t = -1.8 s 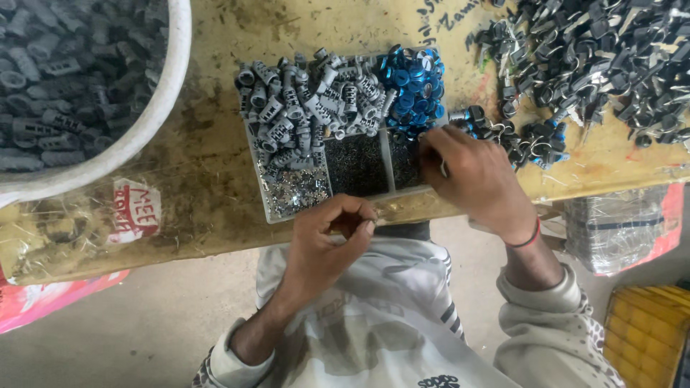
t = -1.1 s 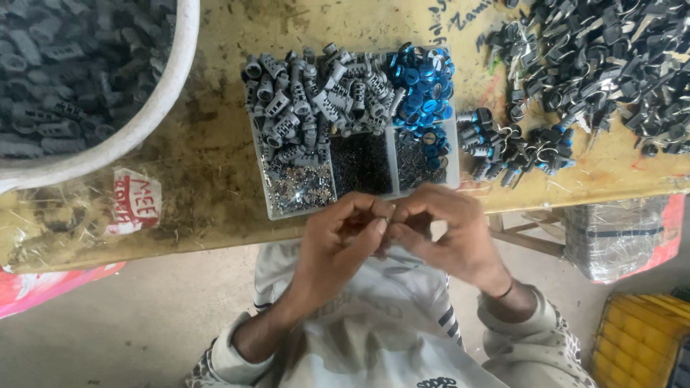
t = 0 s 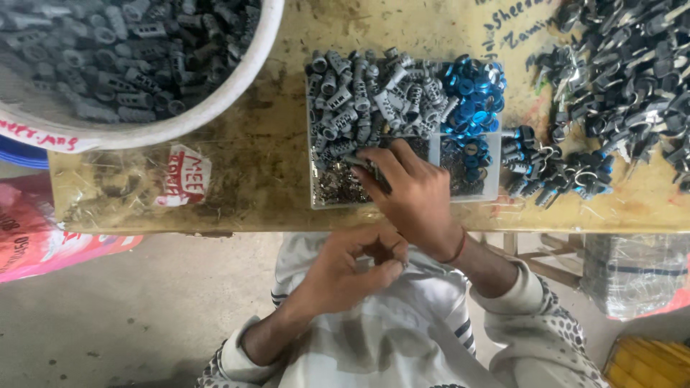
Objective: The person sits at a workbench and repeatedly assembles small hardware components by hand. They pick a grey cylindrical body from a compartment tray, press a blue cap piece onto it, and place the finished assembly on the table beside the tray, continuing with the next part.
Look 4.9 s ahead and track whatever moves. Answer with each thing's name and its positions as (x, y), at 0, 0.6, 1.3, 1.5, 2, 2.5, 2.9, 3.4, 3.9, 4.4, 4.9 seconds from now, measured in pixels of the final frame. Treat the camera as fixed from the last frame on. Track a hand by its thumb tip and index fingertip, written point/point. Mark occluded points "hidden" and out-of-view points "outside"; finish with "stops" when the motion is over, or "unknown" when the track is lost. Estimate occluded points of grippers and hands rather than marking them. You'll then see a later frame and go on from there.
grey cylindrical lock body: (354, 160) (411, 229) (398, 231) (396, 229) (394, 241) (398, 244) (409, 234) (391, 261) (420, 270) (396, 229) (397, 221)
tiny metal lock part: (405, 264) (397, 239) hidden hidden hidden hidden hidden hidden hidden hidden hidden
left hand: (397, 268)/(398, 261) (391, 243)/(392, 237) (387, 241)/(383, 240) (388, 231)/(387, 229) (388, 250)/(389, 235) (396, 255)/(395, 243) (399, 243)/(404, 230) (384, 270)/(385, 257) (408, 282)/(412, 271) (385, 238)/(392, 226) (382, 221)/(391, 215)
right hand: (357, 170)/(365, 156) (420, 229)/(401, 216) (431, 236)/(404, 221) (428, 241)/(404, 224) (408, 163)/(399, 147) (434, 166)/(437, 159) (546, 274)/(531, 255) outside unknown

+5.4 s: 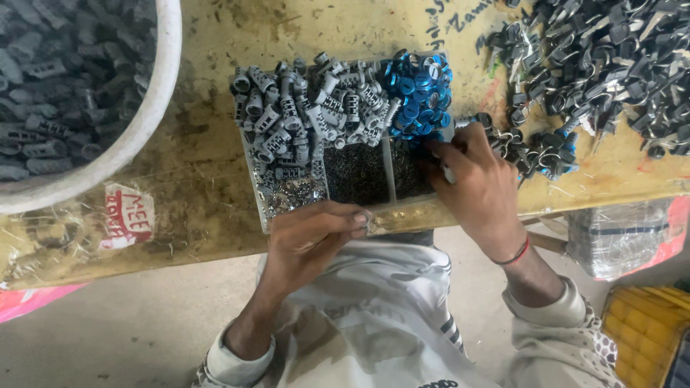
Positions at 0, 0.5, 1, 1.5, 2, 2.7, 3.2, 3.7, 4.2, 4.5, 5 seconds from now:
grey cylindrical lock body: (367, 221) (369, 226) (393, 231) hidden hidden hidden hidden hidden hidden hidden hidden
blue round cap: hidden (434, 172) (404, 232) (395, 239) (386, 246) (392, 247) (424, 247) (425, 253) hidden hidden hidden
bunch of keys with blue-capped lock cylinders: (528, 149) (528, 149) (528, 149) (528, 149) (498, 154) (545, 192) (509, 204) (500, 218) (562, 192) (521, 156) (521, 156)
left hand: (355, 229)/(361, 222) (358, 240)/(363, 234) (375, 259)/(386, 242) (385, 250)/(387, 226) (378, 253)/(384, 236) (386, 251)/(395, 232) (413, 256)/(428, 230) (414, 271)/(436, 246) (390, 238)/(394, 197) (307, 218)/(305, 210) (286, 212)/(280, 206)
right hand: (430, 161)/(433, 146) (447, 175)/(444, 175) (415, 243)/(402, 224) (391, 246)/(389, 219) (512, 161)/(481, 136) (591, 171)/(589, 169) (464, 246)/(480, 218) (469, 266)/(444, 228) (566, 173)/(642, 122) (595, 151)/(604, 125) (364, 197)/(350, 180)

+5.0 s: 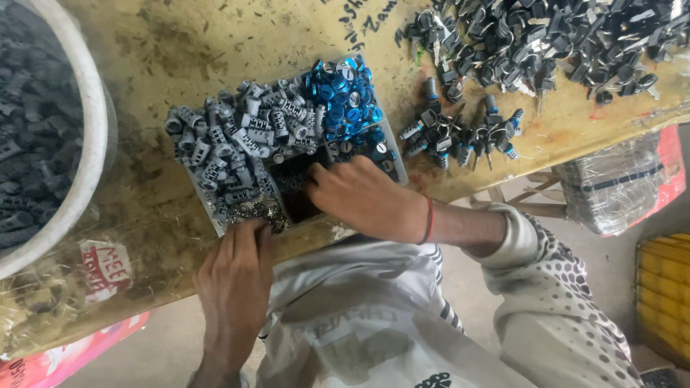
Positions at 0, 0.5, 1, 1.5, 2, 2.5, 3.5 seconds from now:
tiny metal lock part: hidden hidden (343, 214) (349, 217) (349, 232) (339, 230) (357, 221)
left hand: (266, 234)/(258, 230) (269, 246)/(259, 235) (336, 227)/(327, 215) (340, 227)/(340, 212) (345, 241)/(343, 233) (338, 235)/(336, 229) (350, 229)/(352, 221)
right hand: (339, 204)/(322, 190) (338, 199)/(324, 183) (358, 212)/(350, 214) (360, 213)/(351, 217) (358, 231)/(354, 208) (381, 165)/(383, 157) (375, 227)/(374, 216)

